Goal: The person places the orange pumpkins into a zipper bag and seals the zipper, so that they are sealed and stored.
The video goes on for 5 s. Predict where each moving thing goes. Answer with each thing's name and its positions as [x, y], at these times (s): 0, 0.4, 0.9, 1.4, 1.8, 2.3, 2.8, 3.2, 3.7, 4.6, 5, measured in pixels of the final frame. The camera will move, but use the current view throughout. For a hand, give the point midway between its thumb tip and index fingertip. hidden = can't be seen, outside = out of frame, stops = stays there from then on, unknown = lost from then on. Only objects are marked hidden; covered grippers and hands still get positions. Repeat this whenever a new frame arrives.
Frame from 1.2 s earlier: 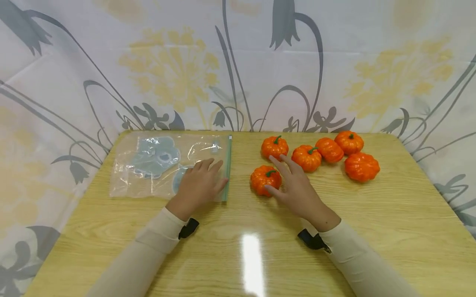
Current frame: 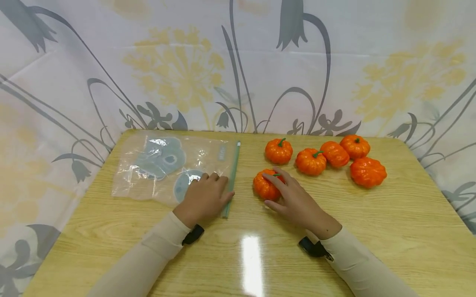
clear zipper bag with blue print: [177, 170] [179, 172] [181, 173] [186, 178] [190, 181] [191, 183] [191, 183] [191, 183] [192, 183] [194, 184] [196, 184]
left hand: [233, 187] [236, 189] [238, 190] [242, 194] [247, 201] [247, 202] [248, 199] [249, 197] [249, 195] [252, 194] [254, 193]

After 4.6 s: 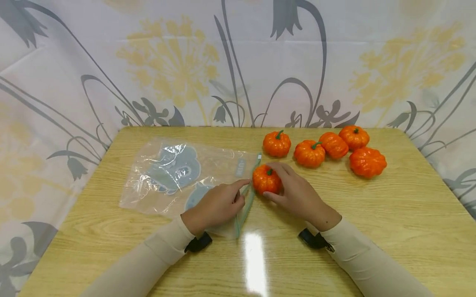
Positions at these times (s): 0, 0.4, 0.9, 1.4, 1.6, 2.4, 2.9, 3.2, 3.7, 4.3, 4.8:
clear zipper bag with blue print: [192, 179] [193, 179] [195, 180] [196, 183] [196, 184] [197, 190] stops
small orange pumpkin: [267, 180] [269, 177] [269, 177] [266, 178] [265, 179] [262, 180] [260, 181] [257, 181] [254, 180] [251, 179] [247, 178]
left hand: [250, 188] [252, 187] [254, 186] [257, 188] [257, 188] [260, 192] stops

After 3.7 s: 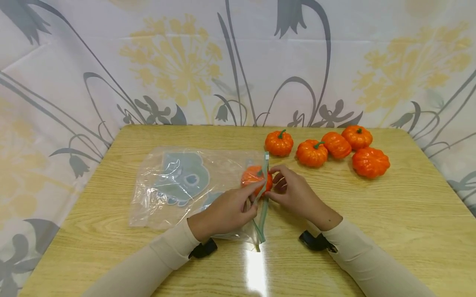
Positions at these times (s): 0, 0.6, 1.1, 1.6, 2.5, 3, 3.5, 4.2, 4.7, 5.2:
right hand: [269, 183] [268, 183] [267, 183] [267, 183] [284, 168] [290, 163] [297, 161] [309, 157] [309, 157] [306, 160]

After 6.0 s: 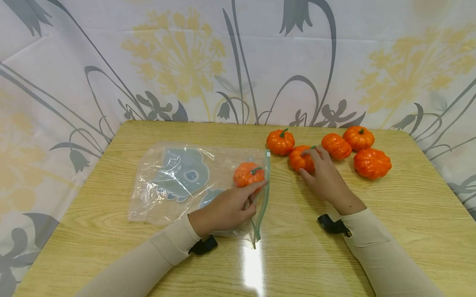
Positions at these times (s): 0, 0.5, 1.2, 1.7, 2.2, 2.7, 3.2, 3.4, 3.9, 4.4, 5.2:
small orange pumpkin: [303, 160] [302, 164] [297, 166] [294, 167] [285, 170] [283, 172] [279, 173] [278, 174] [276, 174] [273, 177] [269, 179]
right hand: [303, 163] [301, 165] [295, 163] [292, 167] [284, 171] [282, 173] [277, 176] [276, 176] [274, 178] stops

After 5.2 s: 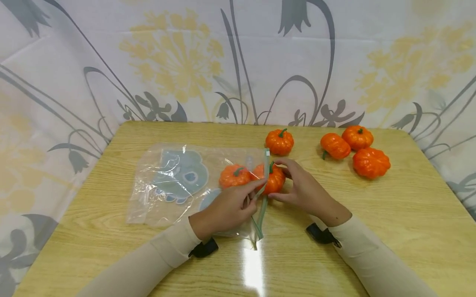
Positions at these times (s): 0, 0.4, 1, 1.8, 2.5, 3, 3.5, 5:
small orange pumpkin: [269, 179] [268, 180] [266, 181] [264, 180] [256, 179] [254, 179] [250, 182] [231, 171]
right hand: [273, 179] [272, 184] [269, 186] [272, 183] [271, 181] [270, 183] [269, 189] [293, 160]

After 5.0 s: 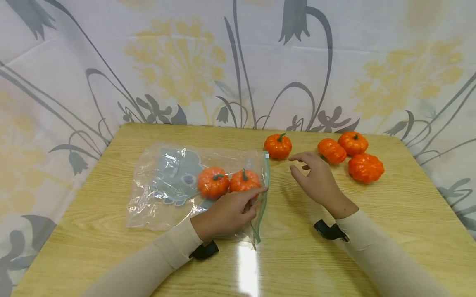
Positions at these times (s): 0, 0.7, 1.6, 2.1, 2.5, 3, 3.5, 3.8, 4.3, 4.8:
clear zipper bag with blue print: [199, 188] [198, 187] [197, 187] [197, 187] [196, 185] [193, 182] [189, 178] stops
small orange pumpkin: [277, 147] [277, 147] [276, 147] [279, 152] [279, 155] [278, 160] [274, 166] [268, 173] [264, 180] [262, 186]
left hand: [264, 197] [262, 199] [261, 201] [260, 201] [260, 200] [255, 195] [248, 184] [248, 179] [248, 177] [252, 178]
right hand: [291, 163] [287, 144] [281, 144] [284, 147] [285, 151] [285, 157] [280, 164] [273, 170] [268, 175] [264, 184]

